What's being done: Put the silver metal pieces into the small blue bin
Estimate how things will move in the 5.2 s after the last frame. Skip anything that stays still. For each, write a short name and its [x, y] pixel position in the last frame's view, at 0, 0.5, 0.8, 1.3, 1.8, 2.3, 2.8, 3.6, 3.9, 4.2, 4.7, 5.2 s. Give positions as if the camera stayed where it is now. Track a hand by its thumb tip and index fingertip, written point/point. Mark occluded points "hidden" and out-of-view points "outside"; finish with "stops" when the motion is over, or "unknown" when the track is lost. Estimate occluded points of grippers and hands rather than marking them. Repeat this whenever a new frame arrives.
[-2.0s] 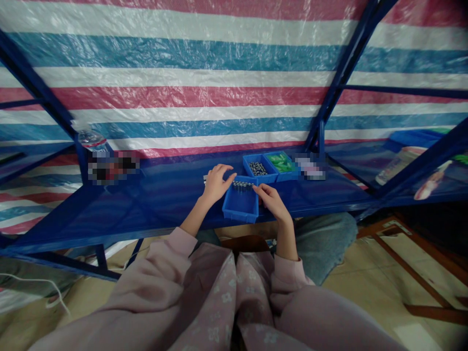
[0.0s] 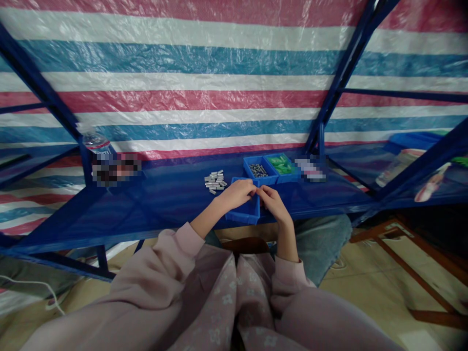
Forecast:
silver metal piece: hidden hidden hidden [212, 192] [212, 192] [212, 191] [211, 192] [251, 185] hidden hidden hidden hidden
left hand: [249, 194]/[252, 198] [249, 187]/[254, 188] [251, 188]/[253, 182] [209, 188]/[205, 186] [214, 191]/[208, 190] [214, 194]/[211, 192] [213, 196]/[214, 191] [251, 188]/[254, 186] [252, 190]/[255, 190] [252, 188]/[255, 185] [252, 189]/[257, 179] [253, 191]/[255, 186]

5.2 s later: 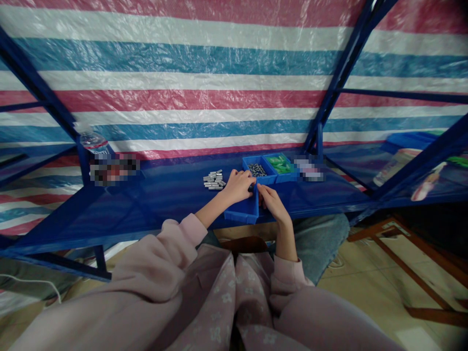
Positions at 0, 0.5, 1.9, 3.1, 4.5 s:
left hand: [252, 191]/[253, 185] [253, 189]/[255, 183] [248, 187]/[247, 180] [246, 196]/[249, 194] [242, 194]/[248, 189]

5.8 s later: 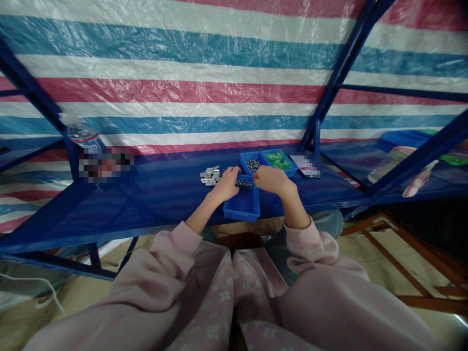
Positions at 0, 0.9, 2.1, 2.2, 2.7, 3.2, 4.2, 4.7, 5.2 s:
silver metal piece: hidden hidden hidden hidden hidden hidden [208, 186] [206, 186] [236, 178]
left hand: [234, 187]/[242, 174] [232, 185]/[241, 174] [234, 184]/[240, 177] [234, 185]/[240, 177] [240, 188]/[241, 177] [241, 182]/[239, 171] [210, 188]/[207, 185] [206, 185]/[204, 184] [236, 177]/[235, 177]
right hand: [258, 179]/[255, 181] [255, 177]/[252, 179] [250, 190]/[249, 192] [248, 191]/[247, 193] [245, 190]/[243, 192] [252, 188]/[248, 186] [254, 184]/[259, 195] stops

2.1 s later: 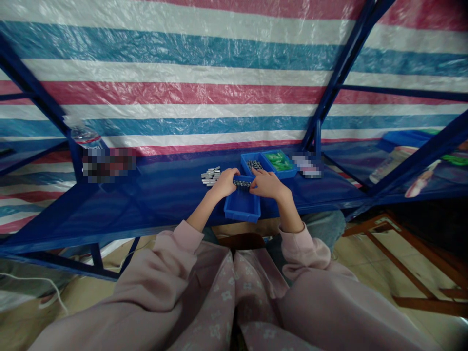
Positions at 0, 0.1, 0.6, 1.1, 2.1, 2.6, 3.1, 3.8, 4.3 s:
silver metal piece: hidden hidden hidden hidden [209, 187] [207, 186] [237, 178] hidden hidden
left hand: [235, 184]/[241, 178] [235, 185]/[241, 178] [241, 188]/[241, 178] [242, 183]/[239, 172] [210, 188]/[208, 186] [207, 185]/[205, 185] [237, 178]/[236, 178] [234, 185]/[237, 182] [233, 177]/[227, 165]
right hand: [250, 191]/[249, 192] [249, 191]/[248, 193] [246, 191]/[244, 192] [252, 189]/[249, 187] [255, 185]/[260, 196] stops

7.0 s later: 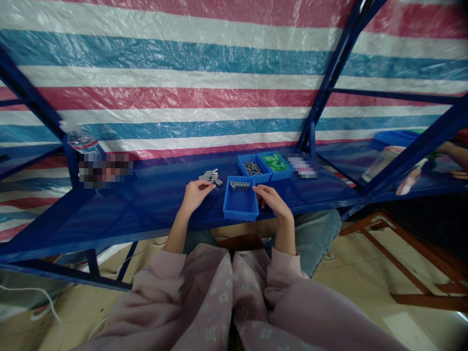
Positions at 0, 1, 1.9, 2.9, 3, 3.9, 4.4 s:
left hand: [215, 185]/[214, 187] [239, 189]/[237, 188] [233, 188]/[237, 183] [210, 177]/[206, 173] [206, 183]/[204, 178] [202, 188]/[201, 184] [201, 189]/[199, 189]

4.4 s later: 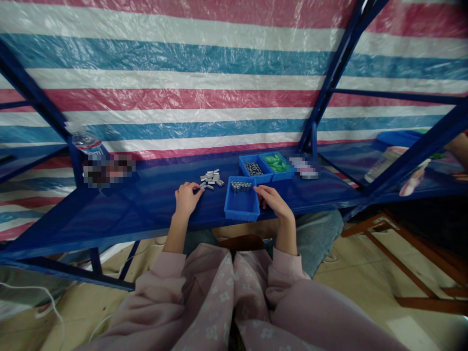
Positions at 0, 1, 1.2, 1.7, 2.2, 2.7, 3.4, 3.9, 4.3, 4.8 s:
silver metal piece: [202, 188] [201, 187] [202, 181] [229, 182] [234, 185] hidden hidden hidden hidden hidden
left hand: [202, 189]/[201, 189] [199, 187]/[198, 188] [202, 181]/[201, 181] [228, 180]/[228, 181] [234, 184]/[233, 186] [234, 186]/[235, 186] [203, 181]/[202, 179] [202, 186]/[201, 187] [200, 186]/[200, 187] [199, 181]/[199, 182]

